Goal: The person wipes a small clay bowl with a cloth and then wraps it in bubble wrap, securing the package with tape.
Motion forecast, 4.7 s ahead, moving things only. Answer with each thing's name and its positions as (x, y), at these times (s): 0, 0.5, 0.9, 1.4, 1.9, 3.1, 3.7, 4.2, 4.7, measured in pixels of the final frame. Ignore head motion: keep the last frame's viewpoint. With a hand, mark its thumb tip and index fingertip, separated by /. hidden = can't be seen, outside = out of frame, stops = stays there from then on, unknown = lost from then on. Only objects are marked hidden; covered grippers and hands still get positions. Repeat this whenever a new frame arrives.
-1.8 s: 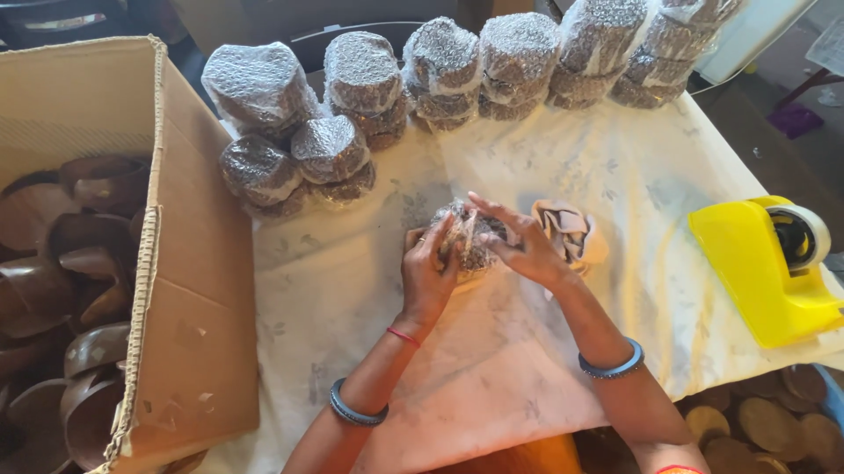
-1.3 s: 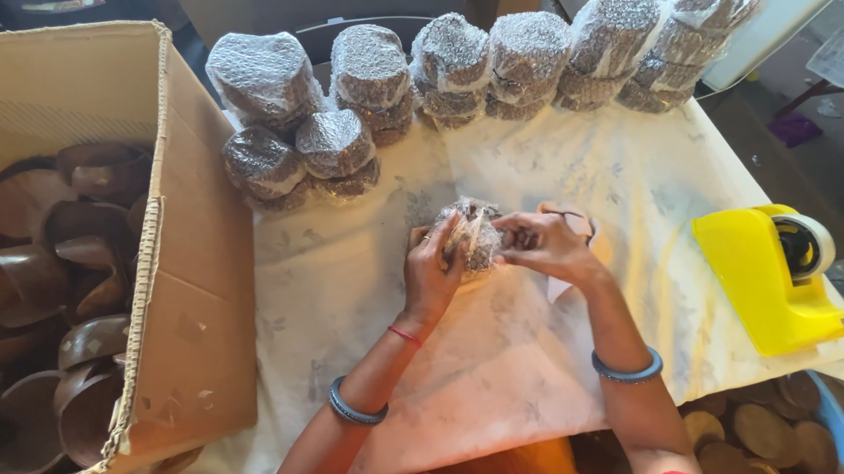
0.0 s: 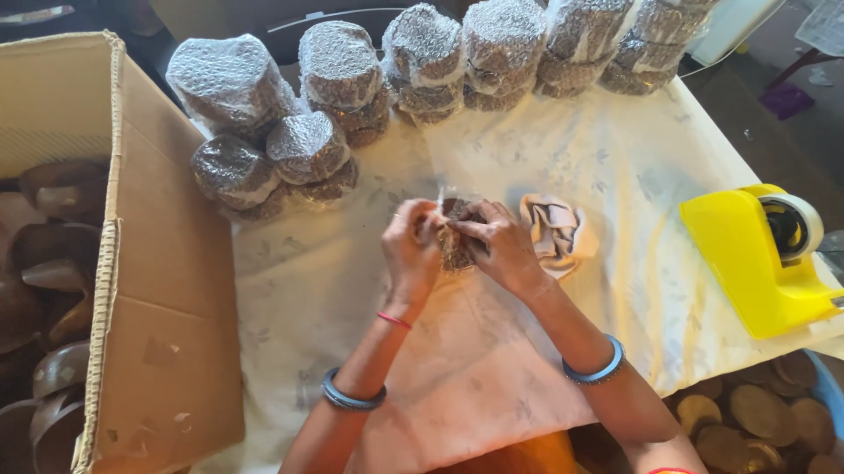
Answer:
small bubble-wrapped clay bowl: (454, 234) (451, 234) (447, 233) (457, 233) (466, 234) (472, 245) (467, 247) stops
left hand: (434, 217)/(431, 205) (442, 237)/(438, 214) (430, 250)/(424, 242) (439, 236)/(450, 215) (439, 242)/(457, 227) (440, 254)/(462, 234) (441, 252)/(460, 236) (444, 245)/(452, 217) (452, 247)/(461, 228)
right hand: (461, 238)/(451, 223) (466, 238)/(447, 217) (461, 234)/(450, 215) (467, 239)/(455, 223) (496, 202)/(497, 181) (492, 220)/(491, 190) (476, 236)/(471, 218) (467, 244)/(472, 220) (467, 245)/(465, 208)

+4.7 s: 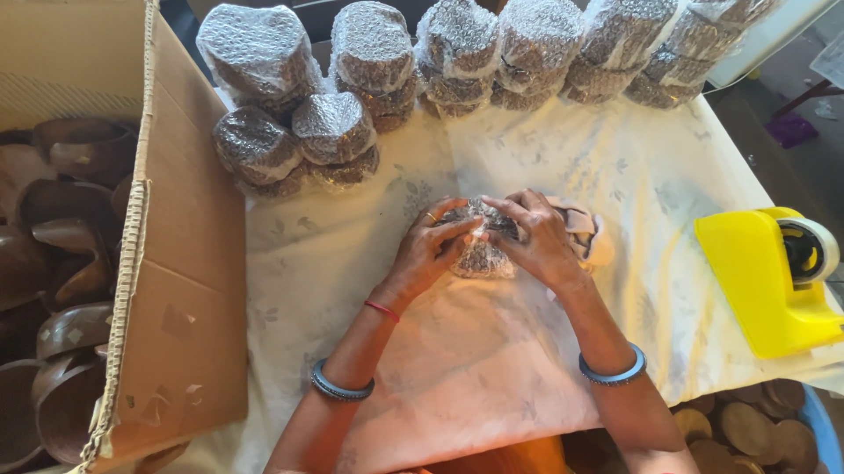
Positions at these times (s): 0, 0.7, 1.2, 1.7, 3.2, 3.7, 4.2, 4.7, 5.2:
small bubble-wrapped clay bowl: (481, 241) (563, 238) (489, 241) (488, 244) (491, 247) (489, 243) stops
strip of clear tape: hidden hidden hidden hidden hidden hidden (820, 294) (831, 294) (826, 349)
left hand: (468, 239)/(479, 220) (553, 236)/(560, 223) (477, 245)/(481, 231) (475, 249)/(485, 233) (478, 246)/(484, 239) (483, 244)/(491, 235) stops
right hand: (484, 237)/(485, 201) (571, 236)/(573, 224) (498, 239)/(494, 222) (491, 239)/(496, 195) (523, 241)/(518, 228) outside (829, 302)/(822, 304) (841, 304)/(840, 306) (839, 363)/(833, 365)

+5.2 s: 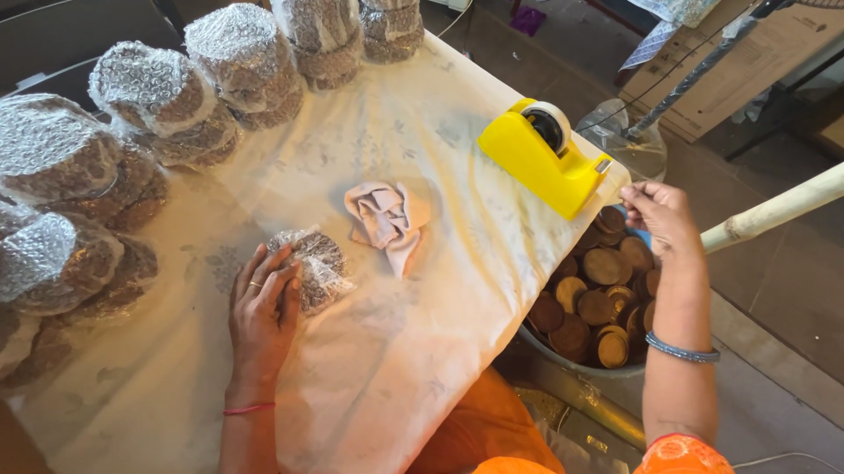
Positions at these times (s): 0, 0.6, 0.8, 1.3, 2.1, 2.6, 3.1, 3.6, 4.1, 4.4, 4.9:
small bubble-wrapped clay bowl: (309, 267) (313, 261) (312, 258) (313, 264) (316, 262) (311, 263) (312, 262) (312, 262) (308, 263) (297, 266) (283, 281)
strip of clear tape: (612, 184) (634, 184) (564, 197) (281, 250) (293, 256) hidden hidden hidden hidden hidden hidden
left hand: (293, 280)/(296, 266) (296, 279)/(293, 265) (295, 278)/(293, 262) (296, 280)/(296, 269) (295, 279)/(291, 274) (293, 278)/(288, 277) (292, 282)/(272, 277) (229, 282)/(227, 279) (281, 282)/(244, 272) (268, 279)/(226, 264) (250, 279)/(240, 280)
right hand: (623, 190)/(622, 193) (651, 188)/(662, 186) (624, 176)/(628, 176) (282, 243)/(296, 246) (304, 248)/(302, 232) (301, 262)/(307, 250) (311, 262)/(318, 239) (318, 222)/(319, 206) (322, 226)/(324, 192) (314, 254)/(308, 214) (304, 267)/(295, 240)

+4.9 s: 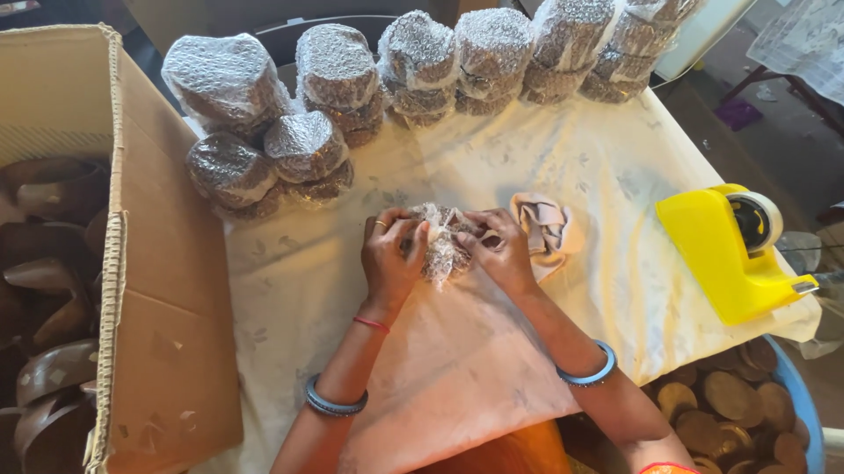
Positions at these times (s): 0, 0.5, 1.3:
left hand: (427, 226)/(417, 223) (448, 245)/(425, 220) (450, 244)/(406, 212)
right hand: (462, 238)/(465, 214) (477, 248)/(452, 215) (477, 231)/(470, 223)

